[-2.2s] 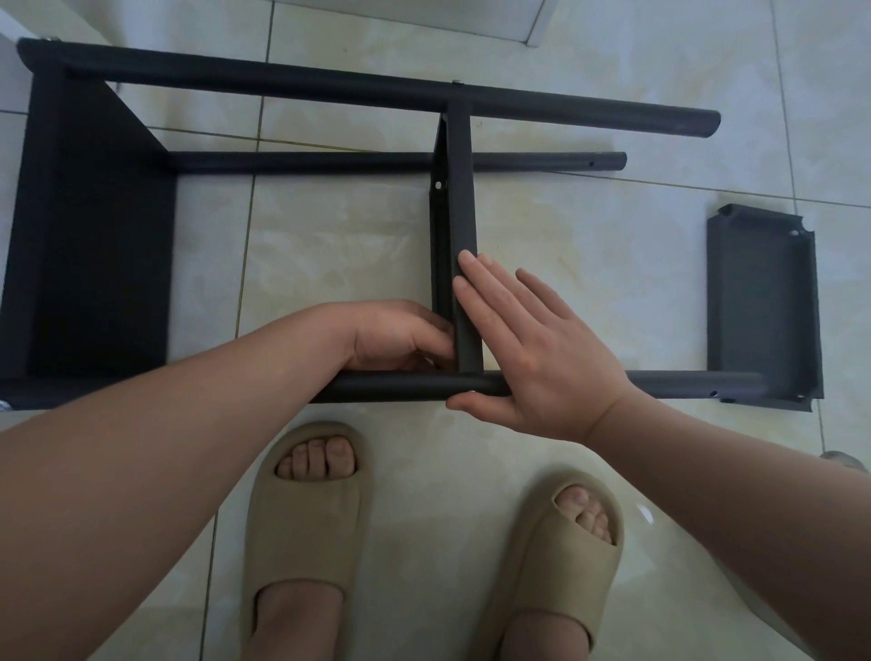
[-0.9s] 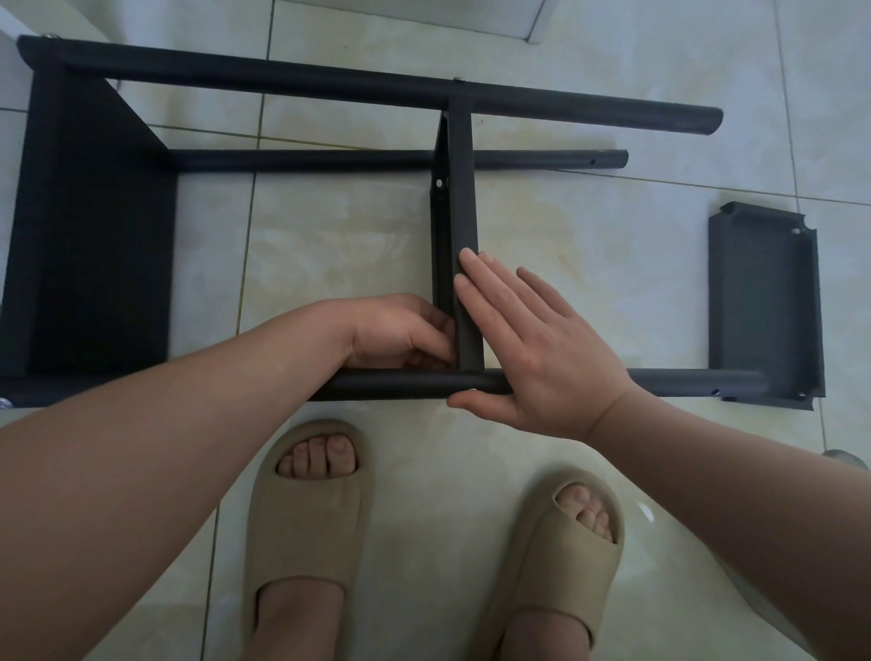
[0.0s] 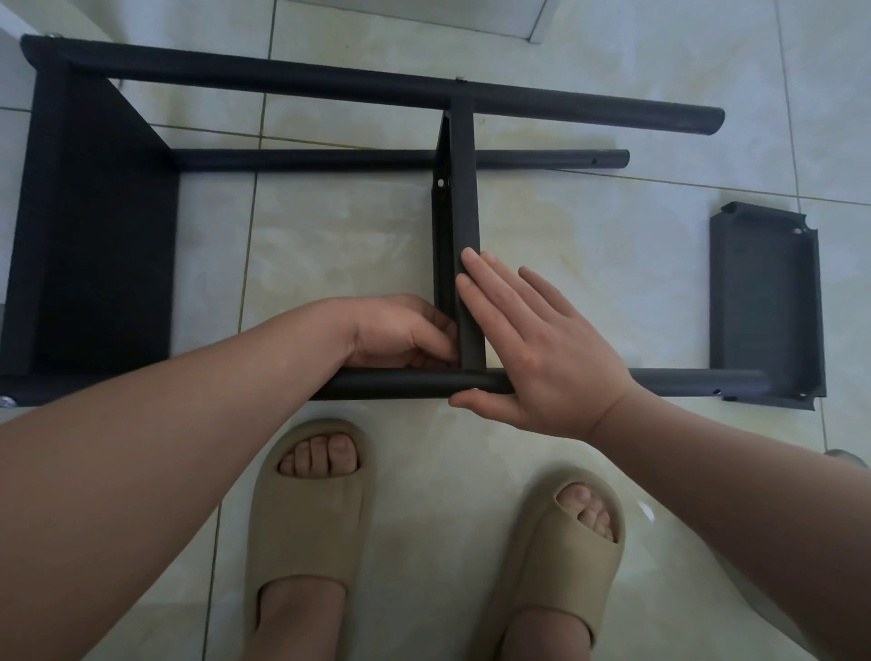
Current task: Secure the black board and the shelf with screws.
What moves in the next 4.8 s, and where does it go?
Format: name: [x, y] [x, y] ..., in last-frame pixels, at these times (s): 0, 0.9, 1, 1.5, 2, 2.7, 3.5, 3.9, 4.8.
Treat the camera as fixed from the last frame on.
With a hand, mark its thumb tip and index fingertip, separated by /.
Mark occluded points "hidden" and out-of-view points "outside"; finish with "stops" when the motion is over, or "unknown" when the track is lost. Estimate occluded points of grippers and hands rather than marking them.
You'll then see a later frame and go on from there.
black metal shelf rack: [411, 243] [409, 242] [407, 244] [417, 240] [454, 229] [455, 149] [444, 135] stops
left hand: [453, 365]/[467, 366] [453, 362]/[464, 365] [447, 357]/[435, 377] [445, 335]/[429, 323] [526, 106]/[518, 91] outside outside [764, 566]/[790, 542] [742, 531]/[771, 527]
right hand: [449, 381]/[473, 271] [449, 392]/[463, 279] [449, 395]/[456, 270] [613, 335]/[576, 247] [723, 241]/[823, 59] outside outside [798, 585]/[779, 550] [843, 559]/[850, 579]

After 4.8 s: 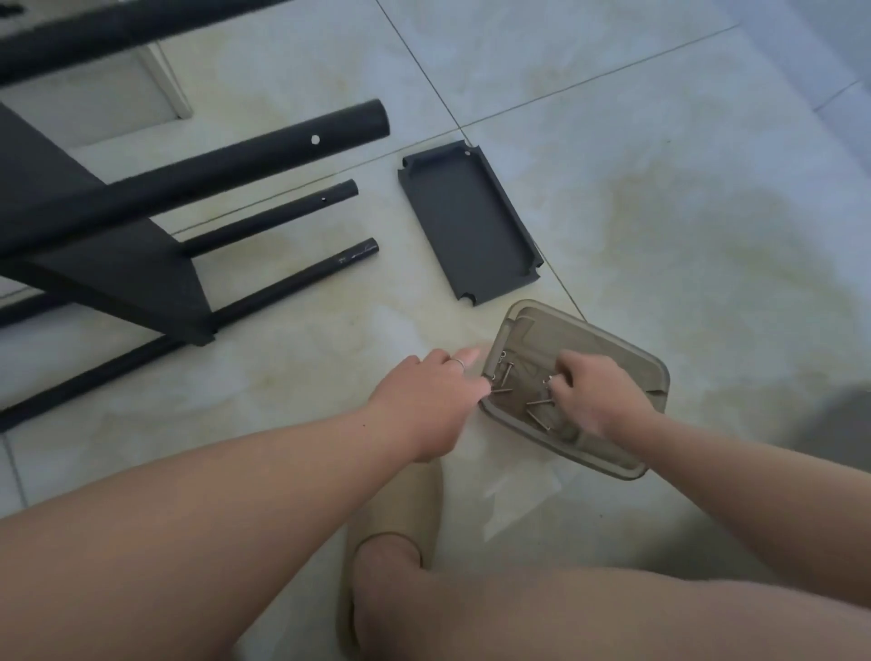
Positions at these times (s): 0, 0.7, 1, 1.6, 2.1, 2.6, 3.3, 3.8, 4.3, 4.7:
black metal shelf rack: [88, 232] [88, 232] [102, 231] [118, 245] [115, 256] [130, 272] [142, 285] [149, 282] stops
silver screw: hidden [111, 250] [74, 296] [79, 306] [102, 319] [152, 341] [59, 347] [35, 339] [55, 355] [37, 352]
left hand: [446, 402]/[478, 385] outside outside outside/[19, 278] outside/[14, 296] [8, 293]/[33, 321] [37, 313]/[56, 335] [39, 312]/[65, 328] [31, 303]/[64, 328] [26, 348]/[64, 336]
right hand: [558, 375]/[565, 387] [133, 235]/[139, 238] [83, 272]/[79, 282] [93, 281]/[82, 291] [100, 293]/[110, 293] [154, 319]/[159, 322] [94, 320]/[86, 331] [64, 356]/[68, 350] [75, 364]/[89, 358] [46, 357]/[77, 350]

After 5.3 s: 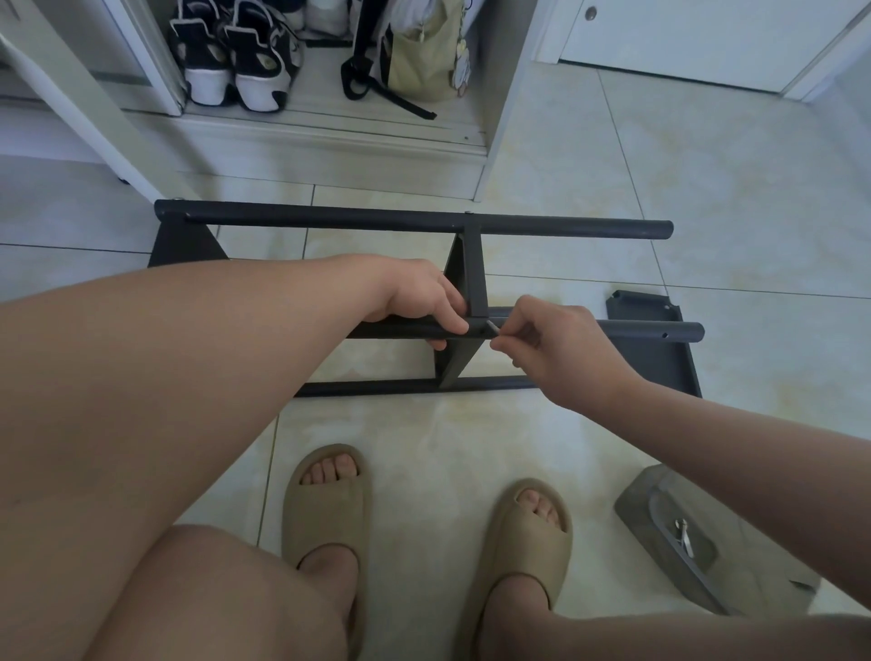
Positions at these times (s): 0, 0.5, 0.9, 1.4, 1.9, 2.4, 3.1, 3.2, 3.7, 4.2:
silver screw: [494, 328] [486, 339] [489, 337] [476, 338] hidden hidden hidden hidden hidden [481, 332]
right hand: [495, 341]/[512, 344] [487, 352]/[501, 353] [493, 351]/[509, 352] [478, 338]/[491, 344] [477, 329]/[490, 338] [476, 335]/[488, 340] [489, 340]/[487, 346] [490, 339]/[486, 346] [491, 340]/[492, 345] [484, 327]/[487, 322]

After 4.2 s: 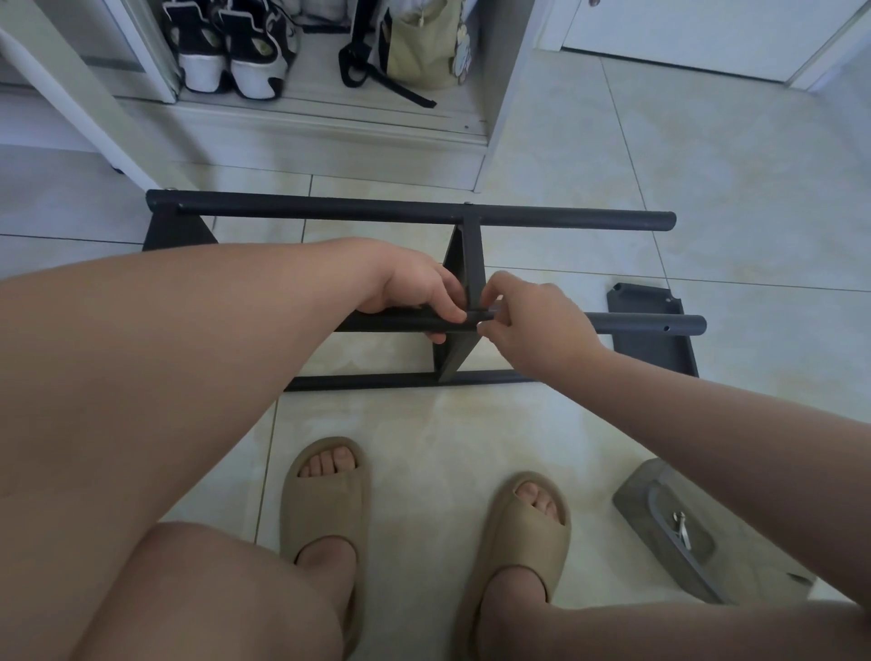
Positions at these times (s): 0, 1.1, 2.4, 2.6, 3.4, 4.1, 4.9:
left hand: [456, 324]/[464, 320] [551, 243]/[536, 251] [650, 492]/[644, 475] [648, 491]/[643, 476] [650, 491]/[643, 475] [659, 443]/[656, 452] [446, 244]/[472, 270]
right hand: [484, 320]/[487, 314] [607, 374]/[604, 333] [660, 482]/[646, 470] [649, 482]/[637, 472] [667, 496]/[655, 485] [740, 440]/[748, 437] [496, 251]/[485, 243]

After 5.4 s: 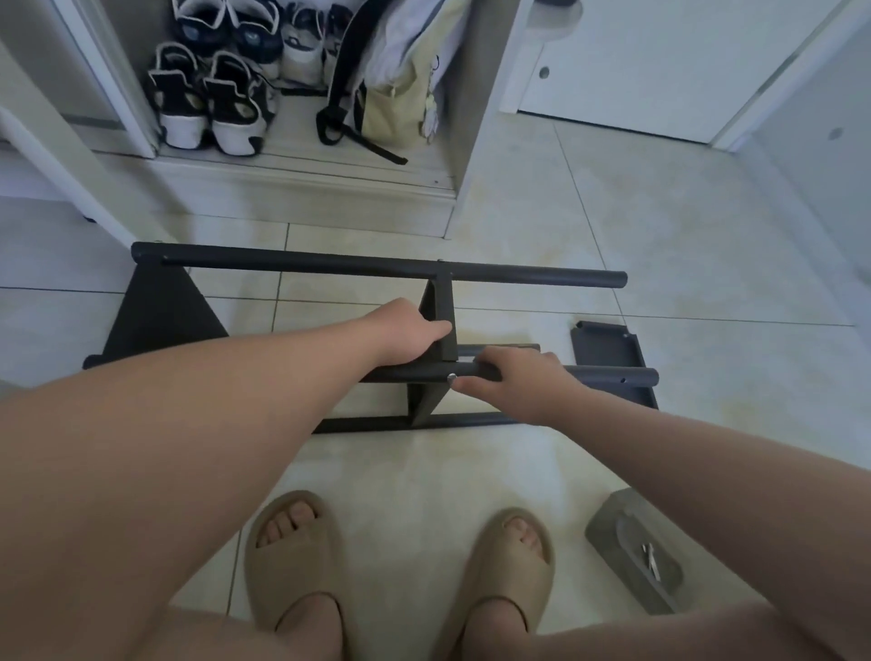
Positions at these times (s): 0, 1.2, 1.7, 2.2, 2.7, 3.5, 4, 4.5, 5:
black metal shelf rack: [406, 348] [431, 453] stops
silver screw: [452, 377] [503, 598] stops
left hand: [448, 323]/[425, 353] [492, 521]/[479, 562] [464, 552]/[456, 566] [437, 542]/[474, 554] [488, 537]/[476, 550] [471, 554]/[488, 554] [480, 559]/[493, 576] [486, 551]/[490, 564] [485, 553]/[489, 566]
right hand: [452, 372]/[483, 383] [503, 596]/[543, 489] [495, 598]/[497, 478] [494, 592]/[510, 468] [489, 597]/[521, 458] stops

